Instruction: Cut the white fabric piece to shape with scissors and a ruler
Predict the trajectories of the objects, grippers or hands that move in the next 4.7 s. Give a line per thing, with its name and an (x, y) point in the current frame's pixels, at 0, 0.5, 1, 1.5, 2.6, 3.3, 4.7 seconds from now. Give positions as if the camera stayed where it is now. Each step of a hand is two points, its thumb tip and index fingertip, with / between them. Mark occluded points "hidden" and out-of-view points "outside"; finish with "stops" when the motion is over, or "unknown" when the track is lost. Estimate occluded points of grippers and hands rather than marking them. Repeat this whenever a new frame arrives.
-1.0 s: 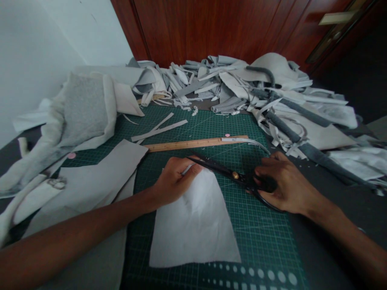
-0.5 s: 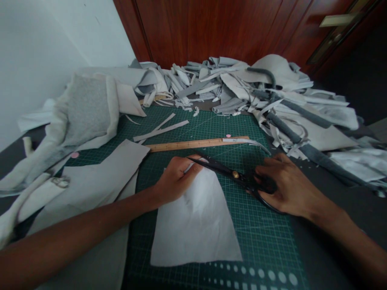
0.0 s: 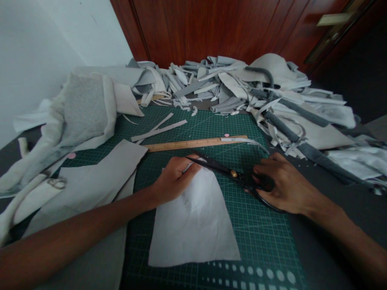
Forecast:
black tailor's scissors: (233, 174) (233, 174) (236, 156) (257, 138) (285, 123) (279, 125) (261, 136)
white square fabric piece: (193, 215) (194, 215) (192, 215) (206, 211) (219, 205) stops
wooden ruler: (196, 143) (196, 143) (196, 143) (196, 143) (192, 130) (229, 183) (228, 178)
left hand: (200, 163)/(202, 172) (200, 163)/(200, 174) (203, 160)/(194, 175) (202, 159)/(200, 158) (165, 135)/(168, 134) (209, 180)/(214, 174) (210, 206)/(222, 186)
right hand: (249, 187)/(260, 188) (251, 185)/(262, 188) (252, 169)/(267, 178) (265, 152)/(276, 154) (287, 140)/(295, 142) (284, 142)/(292, 142) (272, 149)/(281, 144)

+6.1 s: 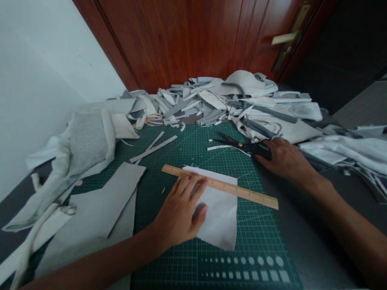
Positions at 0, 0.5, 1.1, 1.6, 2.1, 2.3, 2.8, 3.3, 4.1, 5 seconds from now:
left hand: (203, 206)/(209, 182) (204, 206)/(210, 182) (206, 206)/(209, 183) (206, 206)/(209, 181) (209, 207)/(210, 182) (208, 207)/(209, 182) (210, 210)/(210, 183) (213, 215)/(210, 183) stops
right hand: (256, 155)/(261, 145) (259, 153)/(262, 144) (227, 196)/(221, 184) (223, 149)/(218, 145) (209, 140)/(213, 141) (205, 140)/(209, 142) (183, 169)/(185, 172) (185, 169)/(188, 172) (194, 172)/(198, 174) (241, 184)/(246, 188)

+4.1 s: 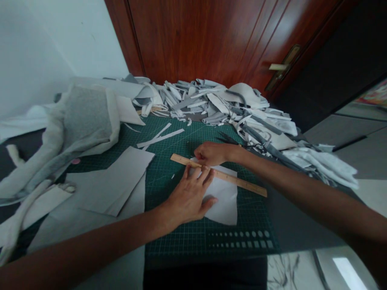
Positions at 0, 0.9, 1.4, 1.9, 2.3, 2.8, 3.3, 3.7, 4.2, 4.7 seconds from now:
black tailor's scissors: (233, 143) (233, 143) (233, 143) (233, 143) (233, 143) (233, 143) (241, 145) (240, 145) (259, 140) hidden
right hand: (200, 163)/(203, 165) (240, 177)/(244, 180) (223, 143)/(216, 145) (241, 165)/(238, 165) (228, 170)/(227, 169) (251, 154)/(248, 155) (255, 156)/(255, 149) (252, 154)/(255, 146) (274, 154)/(278, 150) unknown

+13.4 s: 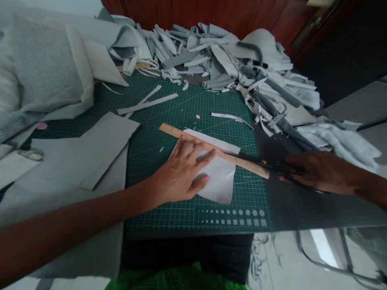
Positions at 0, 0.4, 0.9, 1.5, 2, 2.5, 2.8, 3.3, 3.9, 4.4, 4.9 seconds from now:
black tailor's scissors: hidden (258, 166) (258, 165) (251, 162) (247, 160) (246, 159) stops
left hand: (207, 177)/(215, 154) (207, 177)/(216, 154) (206, 171)/(214, 146) (236, 150)/(232, 152) (236, 150)/(234, 151) (237, 151)/(234, 152) (237, 150)/(233, 152) (209, 134)/(211, 136) (196, 133)/(199, 134) (212, 137)/(209, 140) (212, 135)/(208, 140)

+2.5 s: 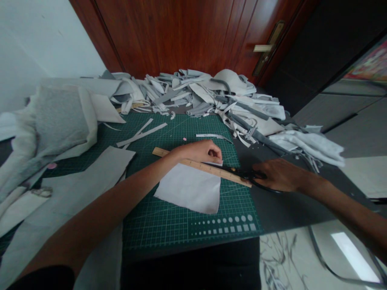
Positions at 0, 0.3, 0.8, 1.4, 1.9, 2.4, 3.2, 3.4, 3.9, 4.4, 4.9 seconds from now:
black tailor's scissors: (233, 170) (234, 170) (232, 169) (232, 171) (231, 171) (232, 171) (230, 171) (228, 171) (229, 169) (230, 169) (226, 168)
left hand: (222, 164)/(219, 166) (221, 163)/(219, 165) (196, 153)/(198, 154) (185, 154)/(189, 154) (199, 155)/(197, 158) stops
right hand: (251, 177)/(259, 179) (251, 177)/(259, 178) (250, 178)/(259, 179) (248, 178)/(257, 178) (247, 179)/(256, 178) (247, 179)/(257, 178) (245, 179)/(256, 179) (242, 178)/(253, 178) (243, 178)/(253, 176) (244, 177)/(255, 175) (239, 175)/(252, 175)

